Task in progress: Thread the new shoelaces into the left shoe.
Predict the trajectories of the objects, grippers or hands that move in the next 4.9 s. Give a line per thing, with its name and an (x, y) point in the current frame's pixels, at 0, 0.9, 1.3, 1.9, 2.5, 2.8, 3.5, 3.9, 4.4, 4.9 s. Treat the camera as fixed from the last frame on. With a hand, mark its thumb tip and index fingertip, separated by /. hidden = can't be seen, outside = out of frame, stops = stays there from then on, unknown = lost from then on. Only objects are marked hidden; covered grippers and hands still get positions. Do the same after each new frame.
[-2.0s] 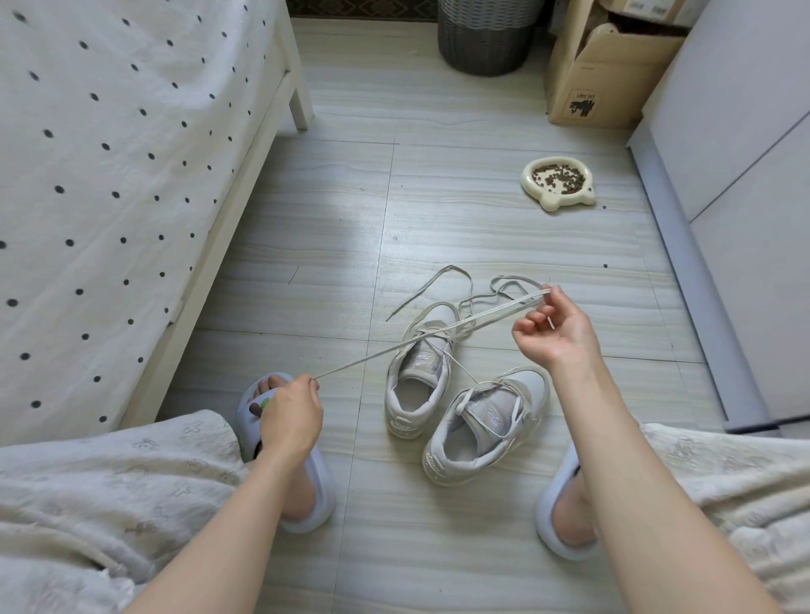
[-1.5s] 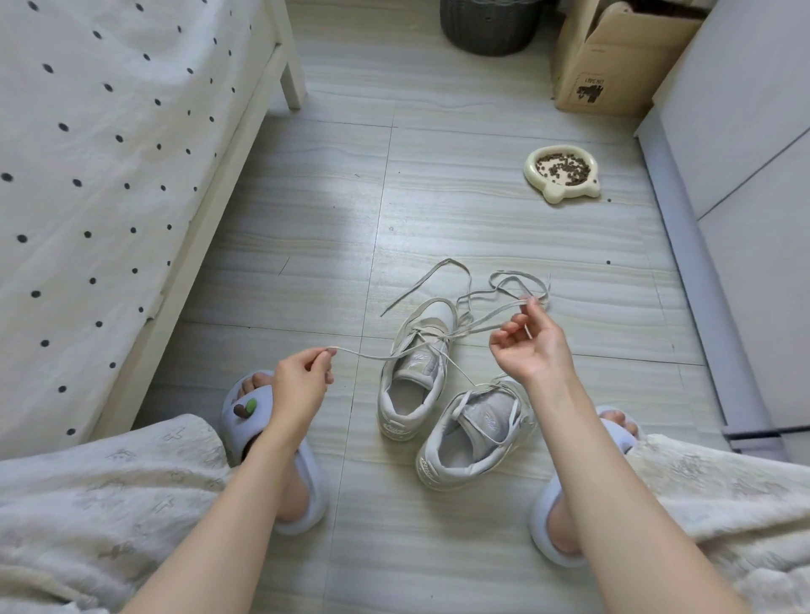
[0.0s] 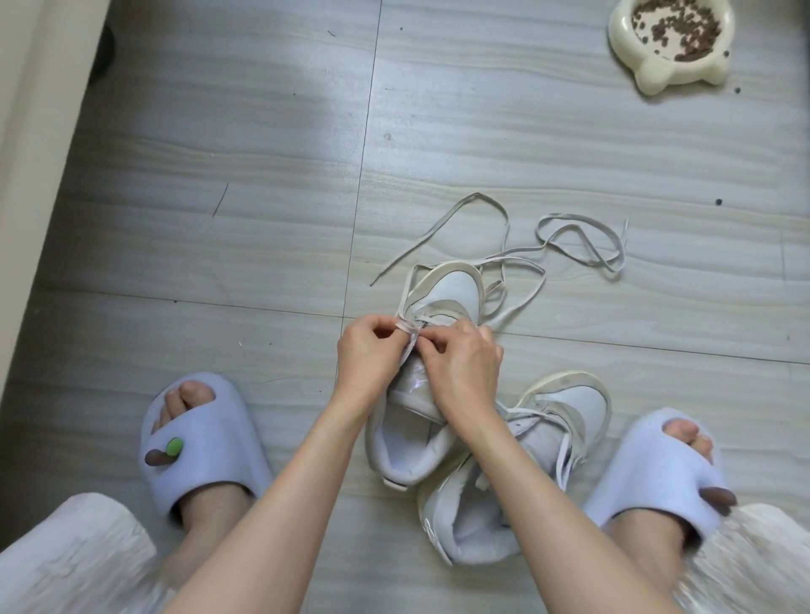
white and beige left sneaker: (419, 380) (421, 373) (422, 345) (422, 345) (422, 345) (401, 355) (406, 357) (408, 358) (413, 358) (408, 342)
flat white shoelace: (415, 327) (379, 316) (406, 300) (418, 305) (432, 307) (407, 320) (415, 328) (424, 314) (425, 327) (421, 320)
left hand: (405, 324)/(409, 329) (195, 244)/(196, 260) (329, 290)/(329, 321) (322, 273)/(327, 308) (351, 302)/(352, 324) (319, 281)/(325, 302) (382, 306)/(376, 327) (375, 307)/(373, 326) (391, 329)/(378, 323) (367, 317)/(371, 304)
right hand: (421, 330)/(415, 326) (442, 305)/(435, 309) (463, 272)/(463, 274) (466, 332)/(482, 364) (551, 259)/(556, 293) (505, 293)/(522, 314) (510, 298)/(515, 317) (470, 289)/(467, 307) (473, 284)/(465, 309) (504, 343)/(507, 362)

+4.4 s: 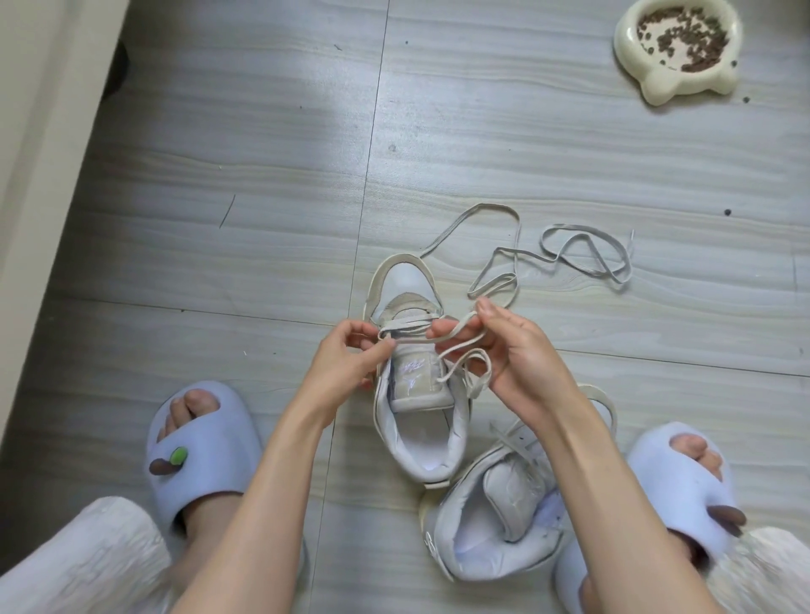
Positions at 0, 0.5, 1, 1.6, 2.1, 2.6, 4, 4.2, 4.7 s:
white and beige left sneaker: (415, 370) (410, 354) (400, 354) (402, 354) (412, 350) (415, 352) (419, 354) stops
flat white shoelace: (428, 339) (423, 332) (406, 311) (426, 321) (443, 310) (447, 315) (439, 320) (438, 322) (444, 333)
left hand: (394, 340)/(381, 334) (370, 329)/(374, 316) (377, 321)/(368, 297) (369, 317)/(373, 290) (397, 315)/(395, 294) (396, 310)/(414, 299) (409, 316)/(419, 309) (406, 315)/(419, 307) (401, 321)/(430, 333)
right hand: (475, 298)/(467, 323) (507, 356)/(510, 375) (429, 301)/(431, 291) (454, 328)/(458, 344) (507, 321)/(508, 334) (495, 341)/(494, 331) (438, 322)/(455, 321) (438, 327)/(451, 345) (458, 346)/(460, 349)

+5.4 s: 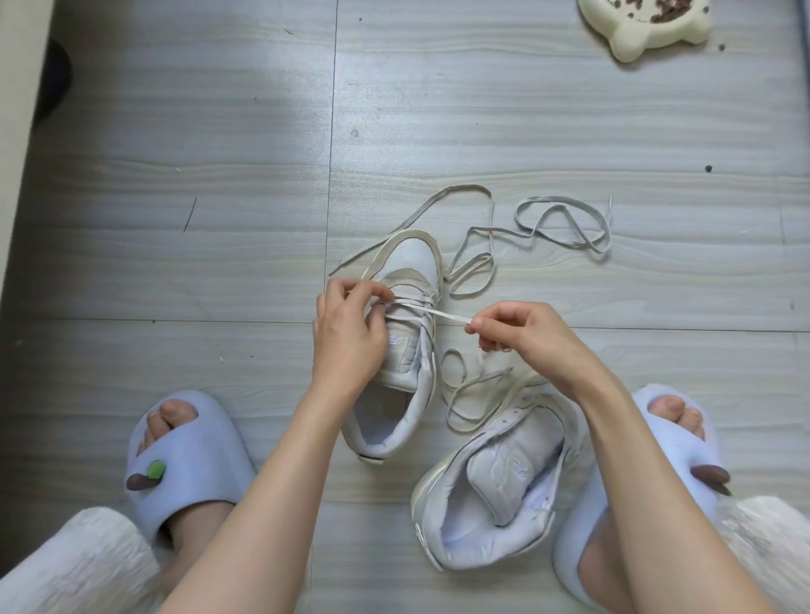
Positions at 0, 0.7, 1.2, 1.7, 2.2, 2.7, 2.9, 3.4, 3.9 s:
flat white shoelace: (430, 311) (461, 294) (463, 276) (444, 289) (509, 460) outside outside outside outside
left hand: (375, 305)/(392, 297) (452, 276)/(446, 286) (397, 243)/(400, 256) (401, 244)/(417, 261) (411, 405)/(455, 385) outside (221, 603)/outside unknown
right hand: (469, 322)/(466, 333) (472, 311)/(474, 321) (496, 293)/(492, 303) (481, 302)/(481, 335) (562, 500)/(547, 596) outside outside (484, 596)/outside outside

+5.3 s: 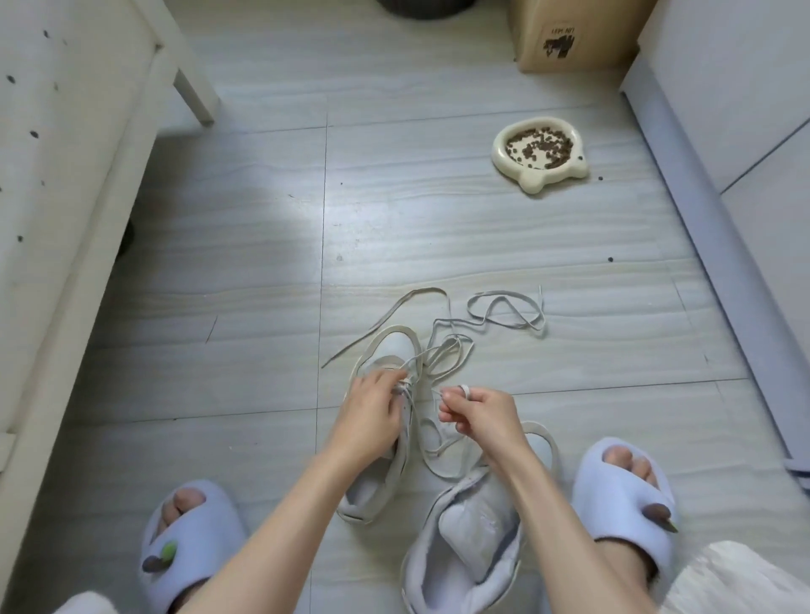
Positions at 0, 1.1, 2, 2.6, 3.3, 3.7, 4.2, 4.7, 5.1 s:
white and beige left sneaker: (383, 424) (387, 425) (374, 426) (373, 427) (375, 427) (372, 429) (373, 430) stops
flat white shoelace: (437, 377) (413, 383) (368, 402) (382, 389) (382, 392) (376, 392) (371, 397) (365, 411) (346, 443)
left hand: (394, 394)/(405, 374) (398, 389)/(402, 386) (194, 379)/(192, 372) (357, 373)/(362, 379) (376, 396)/(372, 394) (364, 401)/(360, 399) (348, 397)/(347, 404) (324, 413)/(329, 418) (278, 433)/(289, 469)
right hand: (443, 399)/(441, 399) (411, 391)/(416, 407) (390, 409)/(398, 400) (392, 406)/(400, 396) (391, 406)/(391, 391) (388, 390)/(384, 392) (375, 404)/(391, 405) (401, 409)/(417, 431) (426, 439)/(431, 452)

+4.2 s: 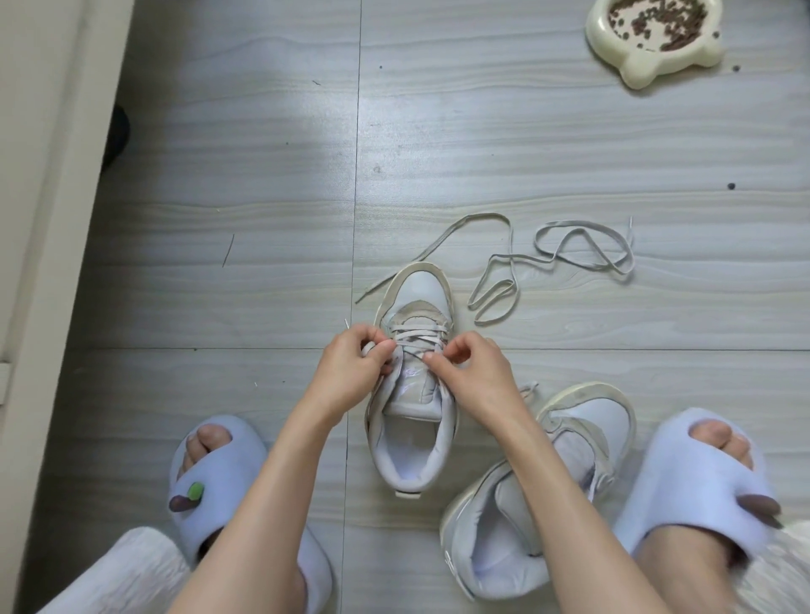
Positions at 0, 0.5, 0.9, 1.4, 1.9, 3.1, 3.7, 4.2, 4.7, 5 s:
white and beige left sneaker: (414, 379) (414, 386) (414, 386) (414, 386) (414, 386) (414, 386) (414, 386) (410, 393) (404, 402) (392, 403)
flat white shoelace: (416, 343) (413, 362) (403, 416) (371, 612) (340, 613) (406, 513) (401, 347) (389, 346) (395, 353) (392, 361)
left hand: (389, 341)/(388, 350) (363, 360)/(368, 367) (316, 402)/(331, 448) outside (322, 609)/(341, 608) (256, 558)/(281, 523) (361, 393)/(364, 397) (380, 354)/(382, 359) (385, 366)/(386, 367) (349, 345)/(348, 351)
right hand: (421, 352)/(440, 355) (457, 364)/(476, 391) (506, 415)/(508, 430) (407, 477)/(342, 553) (344, 597)/outside (650, 496)/(655, 518) (497, 281)/(489, 287) (408, 365)/(402, 357) (398, 368)/(396, 360) (413, 369)/(410, 369)

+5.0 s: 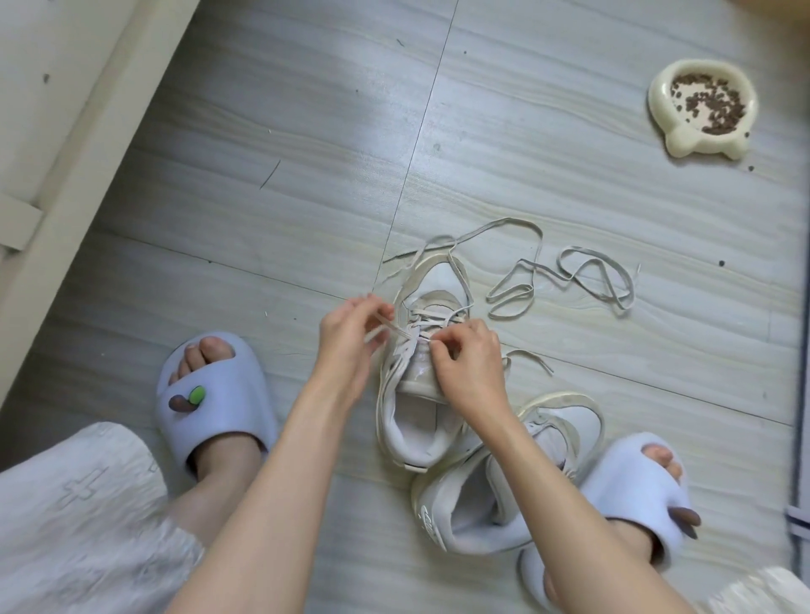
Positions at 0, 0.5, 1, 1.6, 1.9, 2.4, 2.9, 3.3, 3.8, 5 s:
white and beige left sneaker: (421, 361) (441, 372) (441, 372) (447, 385) (444, 384) (446, 383) (447, 386) (448, 398) (415, 332) (412, 320)
flat white shoelace: (419, 325) (439, 325) (439, 347) (453, 362) (452, 369) (465, 358) (451, 379) (453, 382) (424, 323) (454, 314)
left hand: (383, 300)/(385, 304) (298, 259)/(313, 288) (358, 294)/(367, 329) (420, 351)/(408, 366) (417, 335)/(420, 345) (429, 333)/(426, 344) (438, 371)/(436, 352) (428, 360)/(429, 356) (385, 308)/(385, 302) (449, 315)/(451, 342)
right hand: (435, 338)/(430, 338) (534, 331)/(541, 337) (494, 363)/(491, 372) (552, 338)/(566, 366) (501, 382)/(509, 405) (576, 332)/(588, 366) (515, 386)/(524, 403) (469, 434)/(471, 455) (477, 346)/(465, 346) (507, 317)/(503, 323)

